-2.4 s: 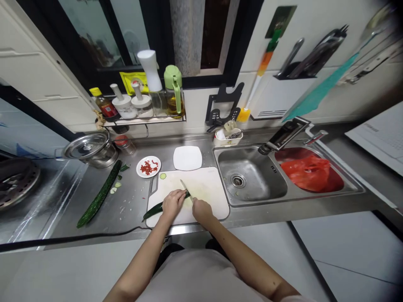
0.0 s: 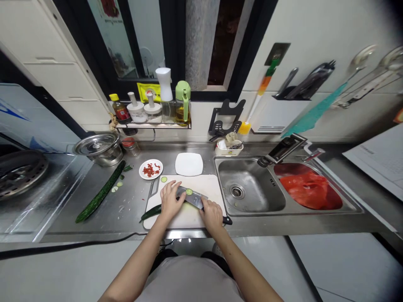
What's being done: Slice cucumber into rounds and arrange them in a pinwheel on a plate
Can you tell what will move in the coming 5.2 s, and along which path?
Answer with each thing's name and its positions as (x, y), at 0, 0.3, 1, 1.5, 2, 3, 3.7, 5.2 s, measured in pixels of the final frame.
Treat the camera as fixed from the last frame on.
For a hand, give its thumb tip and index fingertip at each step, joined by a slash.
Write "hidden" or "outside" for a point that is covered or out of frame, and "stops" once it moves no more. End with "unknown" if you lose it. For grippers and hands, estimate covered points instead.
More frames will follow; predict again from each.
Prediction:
kitchen knife with black handle: (203, 202) (205, 204) (210, 204) (215, 202) (214, 202) (212, 201) (203, 200) (193, 202)
round cucumber slice: (189, 192) (188, 194) (183, 191) (168, 180) stops
left hand: (183, 192)/(181, 183) (191, 196)/(189, 190) (188, 189)/(187, 190) (167, 181)/(166, 179) (165, 178)/(166, 175) (165, 185)/(165, 182) (182, 197)/(184, 194) (184, 199)/(185, 196)
right hand: (201, 209)/(202, 198) (203, 211)/(203, 198) (209, 210)/(209, 199) (215, 207)/(216, 199) (214, 207)/(215, 200) (212, 204)/(212, 199) (202, 201)/(202, 203) (195, 205)/(195, 206)

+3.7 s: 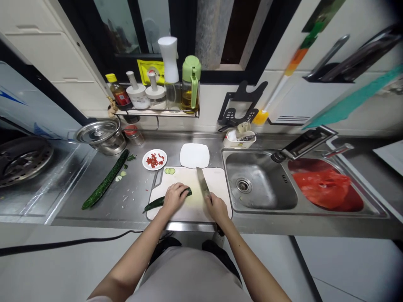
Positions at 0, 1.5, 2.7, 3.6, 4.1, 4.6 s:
kitchen knife with black handle: (208, 195) (198, 198) (199, 205) (197, 202) stops
right hand: (208, 197)/(207, 199) (200, 201)/(200, 201) (204, 211)/(202, 211) (201, 209)/(199, 208) stops

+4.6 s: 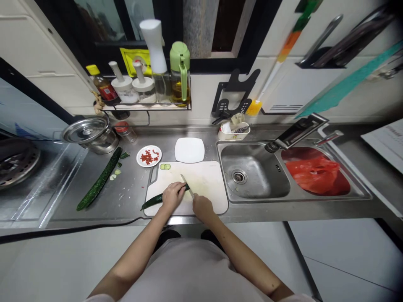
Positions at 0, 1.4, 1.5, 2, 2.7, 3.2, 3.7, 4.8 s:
kitchen knife with black handle: (192, 194) (196, 198) (196, 198) (202, 192) (206, 196) (214, 192) (214, 193) (206, 193)
round cucumber slice: hidden hidden hidden (190, 180) (189, 187) (171, 169) stops
left hand: (184, 188)/(186, 184) (184, 186)/(185, 183) (184, 186)/(185, 183) (176, 182)/(176, 176) (188, 185)/(189, 182) (169, 169)/(168, 170) (167, 168)/(167, 165) (181, 182)/(181, 181)
right hand: (196, 200)/(195, 200) (199, 202)/(198, 202) (200, 201)/(199, 201) (203, 197)/(203, 189) (205, 203)/(203, 190) (215, 198)/(215, 189) (215, 198)/(215, 189) (208, 195)/(207, 195)

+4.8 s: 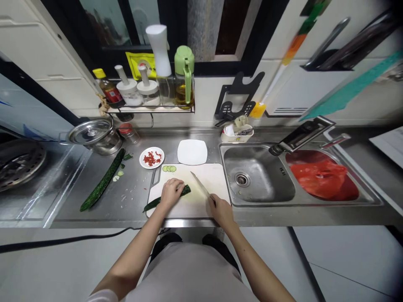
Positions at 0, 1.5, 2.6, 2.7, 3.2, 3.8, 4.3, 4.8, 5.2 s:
kitchen knife with black handle: (209, 196) (194, 194) (193, 192) (193, 193) (199, 204) (194, 196) (192, 193) (195, 198) (191, 190)
left hand: (183, 184)/(183, 184) (187, 192)/(188, 189) stops
right hand: (211, 198)/(210, 198) (199, 199)/(198, 198) (197, 199)/(196, 198) (198, 201)/(196, 199) (204, 211)/(202, 210) (198, 202)/(196, 202) (197, 200)/(194, 199) (200, 207)/(198, 204) (195, 197)/(194, 196)

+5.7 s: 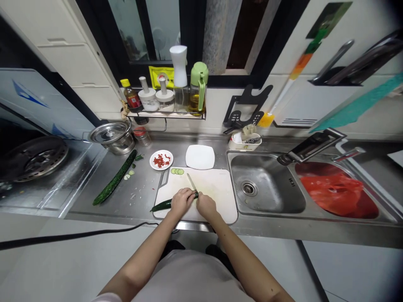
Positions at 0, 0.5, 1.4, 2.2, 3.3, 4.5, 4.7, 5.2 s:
kitchen knife with black handle: (196, 192) (202, 204) (198, 191) (210, 200) (221, 200) (222, 198) (219, 197) (208, 198)
round cucumber slice: hidden hidden hidden hidden (197, 181) (184, 172) stops
left hand: (194, 195)/(195, 194) (194, 195)/(195, 193) (194, 194)/(195, 193) (190, 192)/(191, 188) (194, 181)/(195, 181) (183, 179)/(184, 178) (187, 186)/(188, 185) (192, 194)/(194, 192)
right hand: (200, 198)/(198, 197) (207, 211)/(205, 210) (201, 197)/(200, 197) (214, 202)/(210, 199) (220, 206)/(218, 195) (224, 201)/(223, 198) (220, 198)/(218, 196) (209, 198)/(209, 201)

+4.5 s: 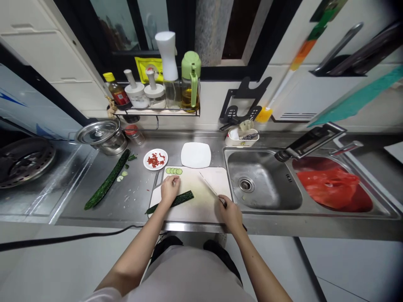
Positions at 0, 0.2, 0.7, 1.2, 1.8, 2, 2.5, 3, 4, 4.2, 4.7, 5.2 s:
kitchen knife with black handle: (219, 198) (215, 196) (204, 199) (199, 199) (197, 199) (197, 198) (198, 200) (200, 206) (199, 207) (197, 205) (197, 204) (196, 201)
left hand: (178, 179)/(179, 178) (182, 186)/(183, 186) (187, 195)/(190, 193) stops
right hand: (220, 200)/(219, 197) (216, 198)/(214, 195) (205, 198)/(205, 201) (202, 202)/(201, 201) (201, 202)/(200, 202) (200, 203)/(199, 202) (202, 207)/(200, 206) (205, 213)/(203, 212) (205, 215)/(202, 212) (202, 212)/(200, 209) stops

